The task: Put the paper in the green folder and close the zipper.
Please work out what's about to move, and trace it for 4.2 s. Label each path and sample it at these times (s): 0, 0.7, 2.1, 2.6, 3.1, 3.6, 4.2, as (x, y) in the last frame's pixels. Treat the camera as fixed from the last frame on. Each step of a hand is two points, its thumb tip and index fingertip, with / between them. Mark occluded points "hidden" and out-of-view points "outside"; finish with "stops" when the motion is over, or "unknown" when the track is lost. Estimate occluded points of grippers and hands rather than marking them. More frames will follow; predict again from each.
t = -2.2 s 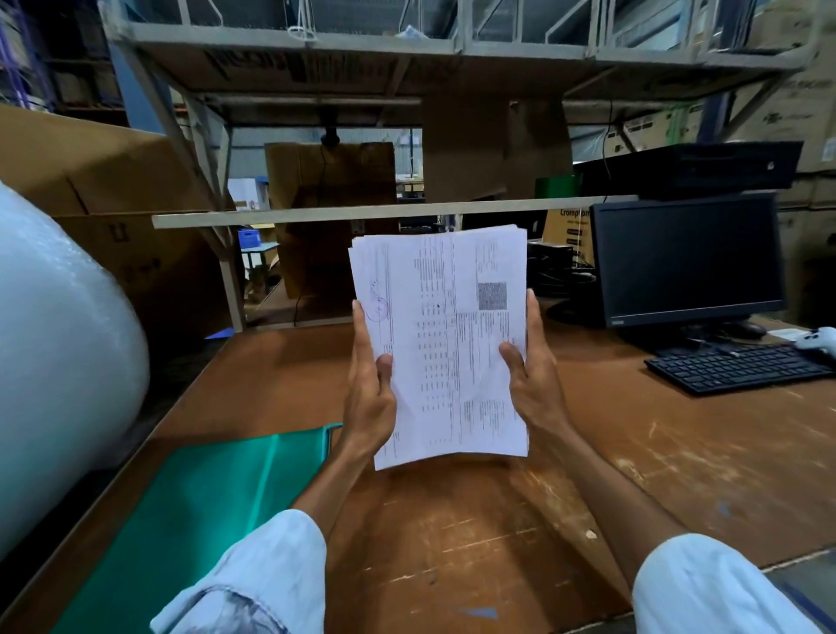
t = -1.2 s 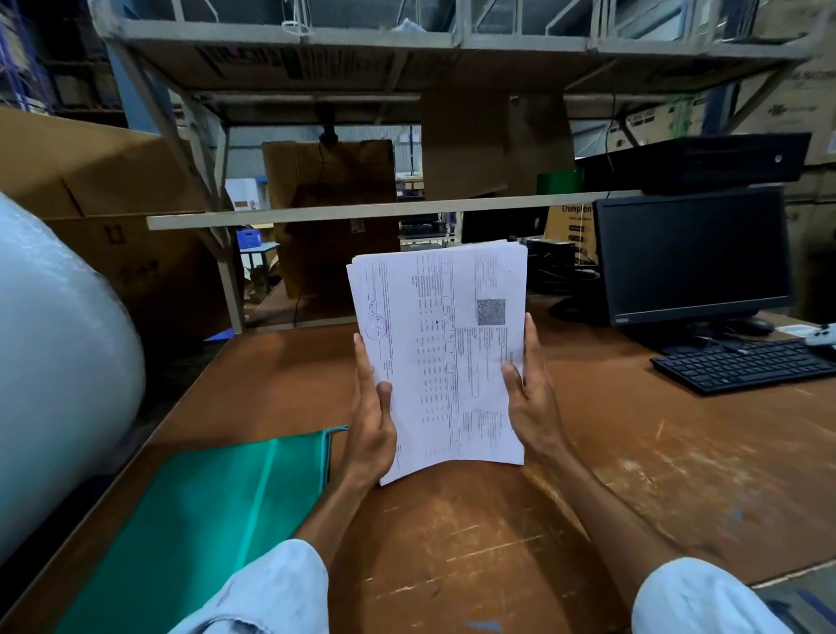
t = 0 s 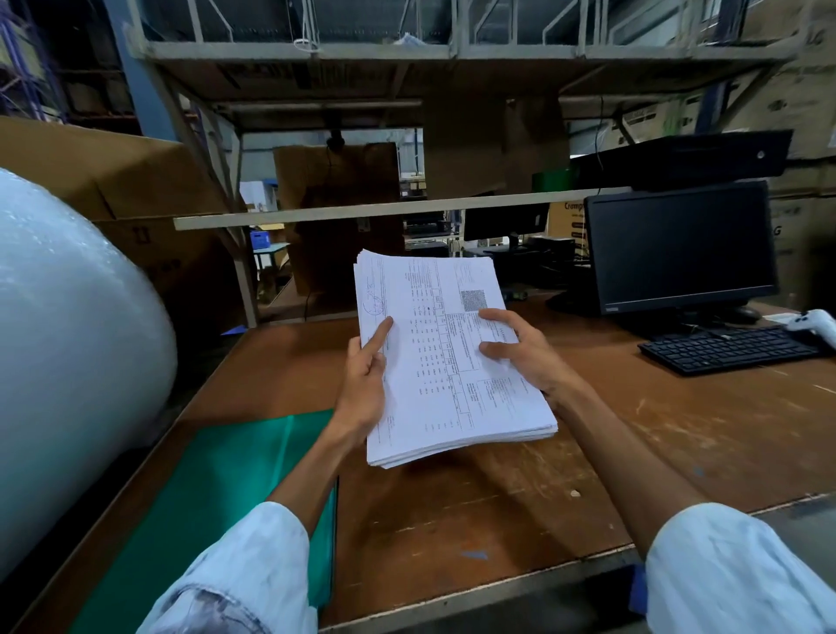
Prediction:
stack of white printed papers: (441, 353) (458, 356) (531, 364) (520, 379) (487, 425) (479, 420) (473, 417)
green zipper folder: (216, 503) (225, 512) (344, 447) (348, 446) (339, 440) (340, 459) (341, 450)
left hand: (377, 351)/(391, 321) (342, 409)/(318, 420) (415, 424)/(402, 427) (401, 416)/(407, 397) (385, 409)/(382, 377) (401, 464)/(404, 426) (399, 465)/(402, 447)
right hand: (482, 345)/(480, 316) (493, 366)/(499, 328) (569, 377)/(581, 343) (560, 385)/(562, 351) (517, 418)/(505, 385) (511, 415)/(497, 382) (508, 407)/(497, 376)

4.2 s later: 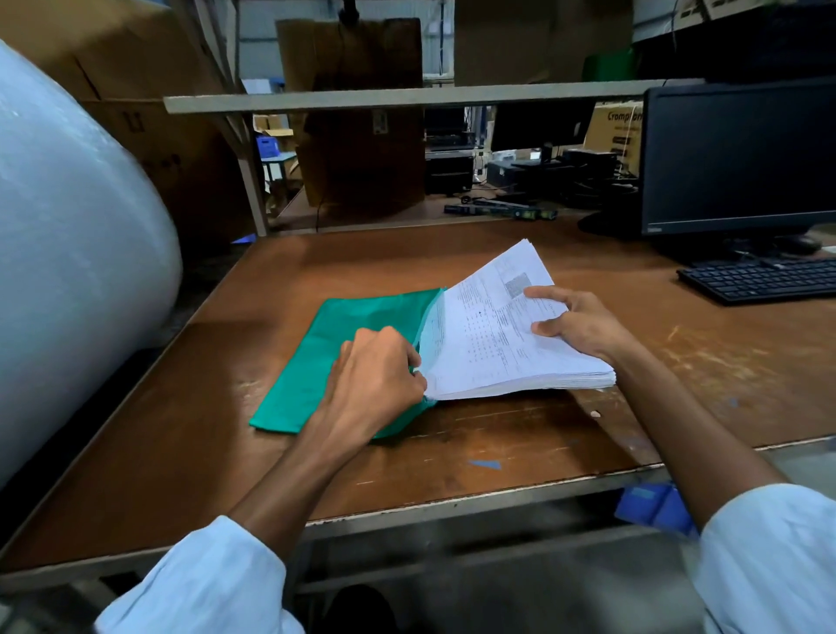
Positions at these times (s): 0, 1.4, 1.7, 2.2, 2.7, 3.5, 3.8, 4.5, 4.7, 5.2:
stack of white printed papers: (494, 333) (503, 333) (511, 313) (496, 311) (496, 311) (493, 311) hidden hidden hidden hidden
green zipper folder: (355, 359) (403, 335) (418, 346) (417, 358) (419, 358) (414, 369) (415, 370) (423, 365) (427, 374) (436, 353)
left hand: (415, 375)/(419, 358) (472, 327)/(473, 321) (497, 343)/(498, 334) (495, 350)/(496, 349) (487, 346)/(489, 339) (492, 347)/(474, 322) (483, 322)/(480, 321) (480, 321)/(484, 321) (475, 345)/(487, 336) (487, 350)/(481, 332)
right hand: (534, 325)/(524, 292) (494, 339)/(499, 304) (501, 353)/(487, 326) (484, 350)/(465, 332) (487, 348)/(471, 329) (486, 347)/(471, 337) (484, 343)/(479, 334) (484, 349)/(470, 342) (494, 362)/(478, 363) (493, 350)/(488, 344)

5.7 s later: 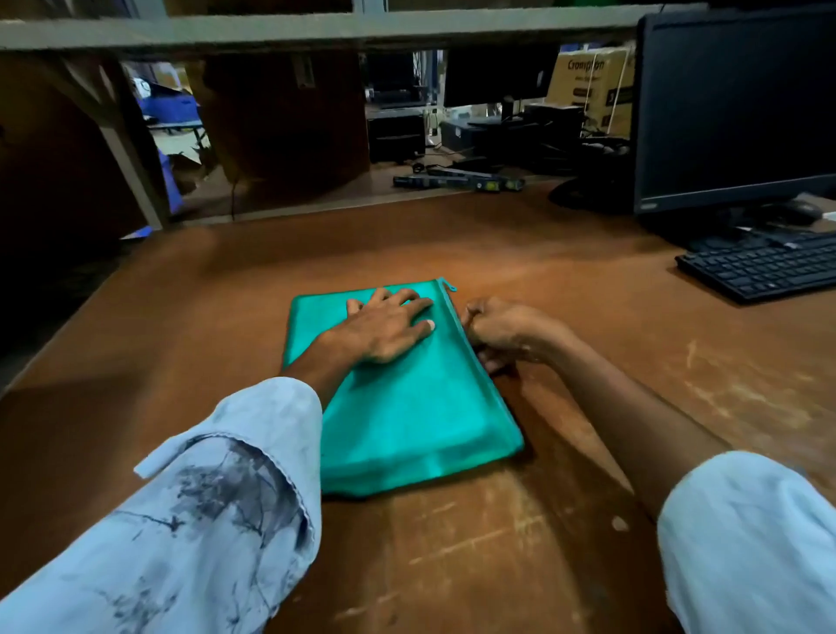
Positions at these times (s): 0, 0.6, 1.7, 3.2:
green zipper folder: (389, 376) (402, 383) (393, 362) (394, 347)
left hand: (431, 319)/(430, 297) (448, 307)/(428, 273) (455, 314)/(451, 297) (476, 349)/(463, 317)
right hand: (476, 335)/(464, 340) (437, 277)/(452, 282) (468, 305)/(469, 312) (539, 416)/(534, 418)

